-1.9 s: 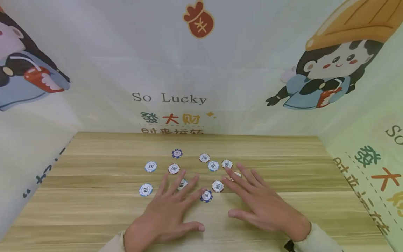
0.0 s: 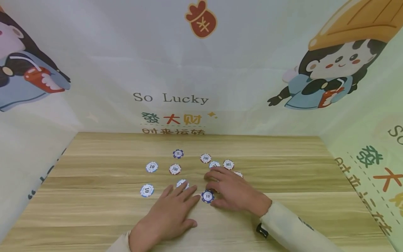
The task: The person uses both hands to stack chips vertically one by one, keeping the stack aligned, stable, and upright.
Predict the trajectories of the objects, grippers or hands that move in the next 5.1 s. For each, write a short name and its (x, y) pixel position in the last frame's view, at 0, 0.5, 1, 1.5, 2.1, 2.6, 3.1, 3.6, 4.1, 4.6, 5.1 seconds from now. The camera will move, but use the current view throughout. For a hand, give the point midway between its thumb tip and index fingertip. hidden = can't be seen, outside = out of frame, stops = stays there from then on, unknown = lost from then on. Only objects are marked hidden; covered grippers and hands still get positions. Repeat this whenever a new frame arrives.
dark blue 10 poker chip: (208, 197) (210, 202) (213, 213) (215, 223) (216, 232) (215, 232) (215, 226) stops
left hand: (195, 203) (194, 204) (194, 204) (197, 216) (204, 224) (205, 224) (204, 220) stops
right hand: (203, 190) (207, 196) (210, 206) (212, 216) (212, 224) (212, 224) (212, 220) (212, 216) (220, 196) (219, 188) (216, 184)

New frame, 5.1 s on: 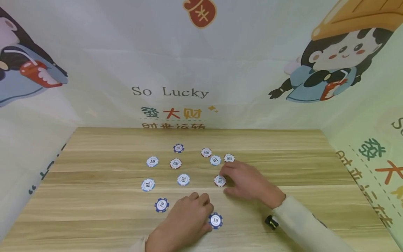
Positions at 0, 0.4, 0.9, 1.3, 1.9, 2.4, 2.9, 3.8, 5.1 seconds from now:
red and white 100 poker chip: (220, 181) (220, 181) (221, 183) (223, 187) (224, 198) (220, 217) (216, 220) stops
right hand: (217, 179) (215, 179) (216, 181) (218, 184) (217, 195) (215, 212) (210, 213) (209, 211) (226, 177)

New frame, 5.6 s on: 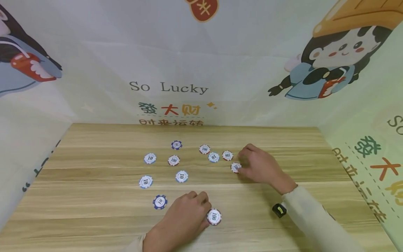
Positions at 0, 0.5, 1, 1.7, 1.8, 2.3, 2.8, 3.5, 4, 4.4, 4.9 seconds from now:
red and white 100 poker chip: (236, 167) (236, 167) (236, 167) (235, 170) (235, 171) (234, 180) (228, 192) (220, 209) (214, 216) stops
right hand: (232, 160) (231, 164) (230, 166) (229, 170) (229, 171) (227, 178) (222, 189) (215, 205) (211, 210) stops

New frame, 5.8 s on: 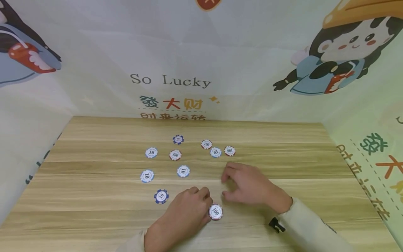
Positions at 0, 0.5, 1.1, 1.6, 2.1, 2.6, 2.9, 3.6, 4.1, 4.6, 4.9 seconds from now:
red and white 100 poker chip: (230, 151) (230, 151) (230, 151) (230, 153) (231, 158) (231, 164) (229, 170) (226, 183) (223, 191) (221, 201) (219, 206)
right hand: (218, 183) (225, 160) (224, 150) (224, 153) (225, 158) (225, 164) (224, 169) (220, 180) (217, 188) (215, 200) (214, 205)

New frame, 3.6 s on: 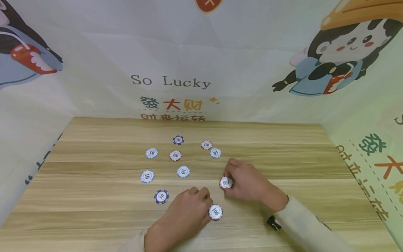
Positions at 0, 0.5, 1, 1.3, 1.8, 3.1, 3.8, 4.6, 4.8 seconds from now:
red and white 100 poker chip: (226, 183) (223, 191) (221, 201) (219, 206) (216, 209) stops
right hand: (220, 180) (217, 188) (215, 200) (213, 205) (211, 206) (209, 207) (211, 206) (215, 171) (213, 166)

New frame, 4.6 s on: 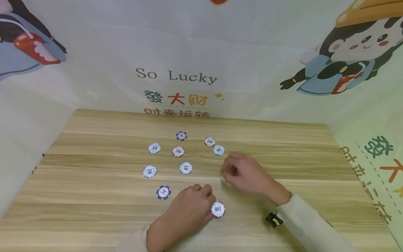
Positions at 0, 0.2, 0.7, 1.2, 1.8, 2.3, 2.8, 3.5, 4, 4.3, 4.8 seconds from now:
light blue 10 poker chip: (219, 150) (219, 150) (219, 150) (219, 149) (219, 152) (219, 153) (220, 155) (223, 167) (223, 177) (224, 182) (224, 189)
right hand: (218, 169) (216, 164) (214, 152) (211, 148) (211, 149) (212, 150) (213, 154) (215, 165) (215, 175) (216, 180) (216, 187)

